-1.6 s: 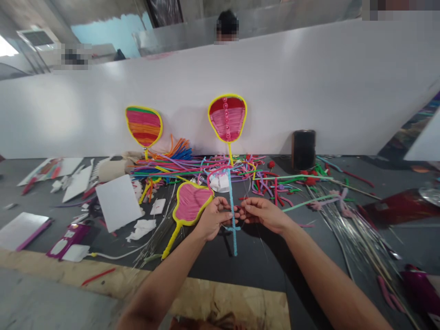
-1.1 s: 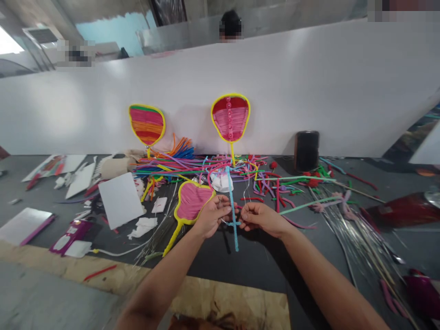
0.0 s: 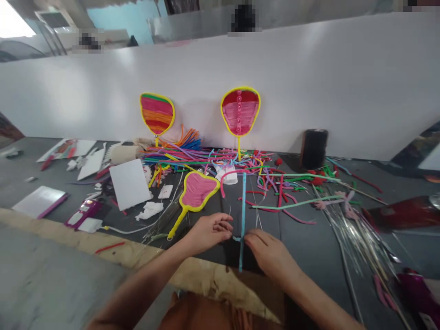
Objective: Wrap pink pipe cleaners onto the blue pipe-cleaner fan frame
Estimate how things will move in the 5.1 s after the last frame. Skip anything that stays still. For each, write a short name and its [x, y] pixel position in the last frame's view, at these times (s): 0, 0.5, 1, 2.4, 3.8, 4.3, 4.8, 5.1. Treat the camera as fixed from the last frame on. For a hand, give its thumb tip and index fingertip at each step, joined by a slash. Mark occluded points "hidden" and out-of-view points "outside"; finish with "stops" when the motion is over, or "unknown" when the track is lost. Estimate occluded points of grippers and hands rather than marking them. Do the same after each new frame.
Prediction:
wire fan frame with blue stem and pink wrapping: [243, 213] [237, 232] [237, 232] [242, 231] [238, 226] [232, 235] stops
left hand: [230, 235]/[231, 221] [206, 284]/[218, 280] [224, 264]/[231, 259] [226, 242]/[231, 240] [230, 243]/[233, 245] [217, 262]/[224, 259] [233, 259]/[230, 255] [229, 263]/[229, 266]
right hand: [251, 239]/[242, 239] [278, 253]/[271, 240] [239, 283]/[244, 290] [249, 256]/[244, 255] [258, 240]/[253, 237] [267, 255]/[258, 251] [245, 256]/[239, 251] [261, 237]/[251, 228]

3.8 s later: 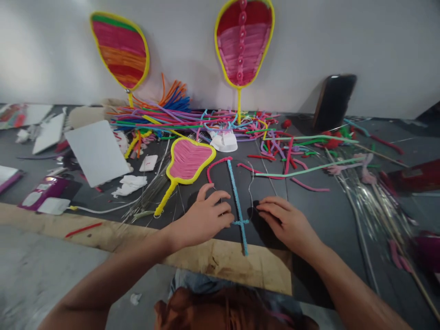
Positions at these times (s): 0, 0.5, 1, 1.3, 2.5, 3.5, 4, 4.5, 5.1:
wire fan frame with blue stem and pink wrapping: [236, 199] [230, 209] [230, 209] [229, 210] [241, 197] [247, 193] [246, 192] [243, 192] [241, 197]
left hand: [227, 218]/[230, 220] [213, 240]/[220, 235] [231, 234]/[228, 231] [227, 240]/[227, 243] [245, 230]/[244, 232] [251, 225]/[250, 230] [250, 220]/[248, 224] [247, 220]/[245, 224] [248, 226]/[246, 229]
right hand: [261, 212]/[254, 209] [272, 228]/[261, 224] [245, 231]/[238, 225] [266, 209]/[254, 199] [274, 190]/[267, 184] [275, 192]/[266, 191] [272, 197]/[270, 198] [269, 199]/[266, 199] [261, 198]/[256, 192]

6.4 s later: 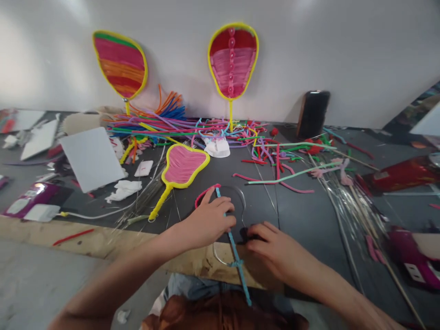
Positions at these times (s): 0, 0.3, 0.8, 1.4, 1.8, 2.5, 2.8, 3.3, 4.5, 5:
wire fan frame with blue stem and pink wrapping: [230, 236] [230, 237] [231, 242] [233, 243] [236, 242] [238, 246] [234, 246] [235, 240] [246, 245] [246, 245]
left hand: [229, 223]/[230, 223] [233, 198]/[244, 198] [240, 203]/[241, 208] [240, 213]/[241, 226] [241, 211]/[245, 222] [249, 194]/[258, 195] [245, 197]/[259, 197] [247, 197]/[260, 200] [249, 224]/[259, 211] [249, 224]/[260, 215]
right hand: [259, 244]/[247, 245] [259, 234]/[255, 230] [246, 232]/[240, 224] [251, 236]/[245, 231] [253, 233]/[246, 230] [255, 236]/[250, 231] [251, 239]/[246, 233] [264, 225]/[253, 218] [264, 236]/[260, 235] [267, 232]/[263, 233]

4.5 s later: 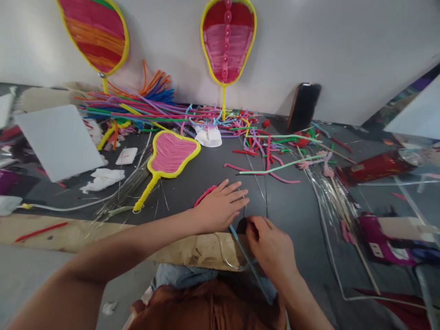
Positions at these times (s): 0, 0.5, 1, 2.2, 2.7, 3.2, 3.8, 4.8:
wire fan frame with blue stem and pink wrapping: [234, 234] [235, 234] [235, 234] [211, 214] stops
left hand: [239, 213]/[248, 201] [239, 214]/[249, 205] [239, 214]/[249, 203] [208, 239]/[211, 239] [206, 235]/[210, 234] [199, 237]/[197, 241] [192, 238]/[196, 243] [216, 231]/[215, 237]
right hand: [252, 224]/[248, 224] [255, 221]/[251, 222] [255, 222]/[251, 220] [227, 230]/[220, 226] [223, 231]/[214, 230] [220, 230]/[214, 235] [215, 232]/[213, 236] [233, 223]/[227, 223]

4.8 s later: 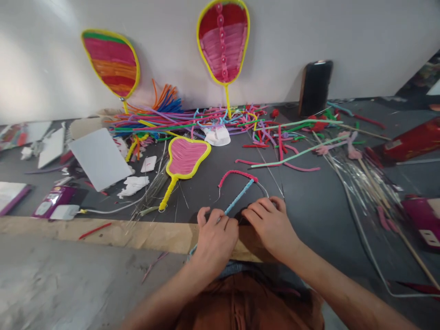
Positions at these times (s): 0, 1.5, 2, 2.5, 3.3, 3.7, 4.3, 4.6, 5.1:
wire fan frame with blue stem and pink wrapping: [230, 209] [229, 202] [238, 176] [246, 188] [241, 188] [243, 200] [248, 243] stops
left hand: [233, 223]/[233, 229] [216, 219]/[216, 227] [227, 196]/[226, 202] [238, 206]/[229, 194] [248, 210]/[241, 206] [246, 217]/[246, 204] [215, 213]/[224, 223] [224, 238]/[227, 235] [227, 242]/[223, 235]
right hand: [250, 215]/[244, 215] [265, 187]/[265, 193] [262, 179]/[256, 180] [274, 182]/[269, 186] [259, 179]/[256, 183] [260, 183]/[258, 190] [265, 233]/[265, 238] [268, 235]/[267, 237] [274, 240]/[272, 235]

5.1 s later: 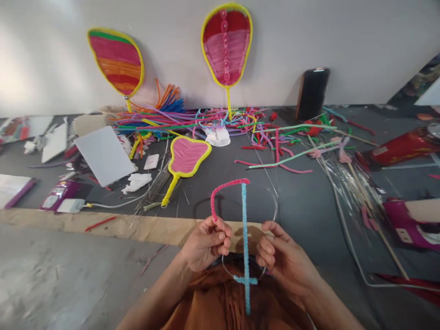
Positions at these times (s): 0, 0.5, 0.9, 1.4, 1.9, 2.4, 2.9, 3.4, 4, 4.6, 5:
left hand: [225, 235]/[222, 229] [226, 236]/[221, 229] [222, 237]/[217, 232] [223, 238]/[219, 232] [227, 236]/[225, 233] [227, 236]/[224, 235] [224, 234]/[222, 230] [229, 234]/[229, 229] [228, 234]/[226, 231] [224, 236]/[220, 237] [221, 238]/[217, 237]
right hand: [267, 234]/[265, 230] [270, 236]/[270, 231] [273, 239]/[274, 238] [271, 238]/[270, 233] [271, 236]/[271, 232] [273, 237]/[274, 236] [274, 241]/[276, 241] [270, 230]/[264, 225] [267, 234]/[266, 232] [264, 233]/[264, 232] [263, 232]/[263, 230]

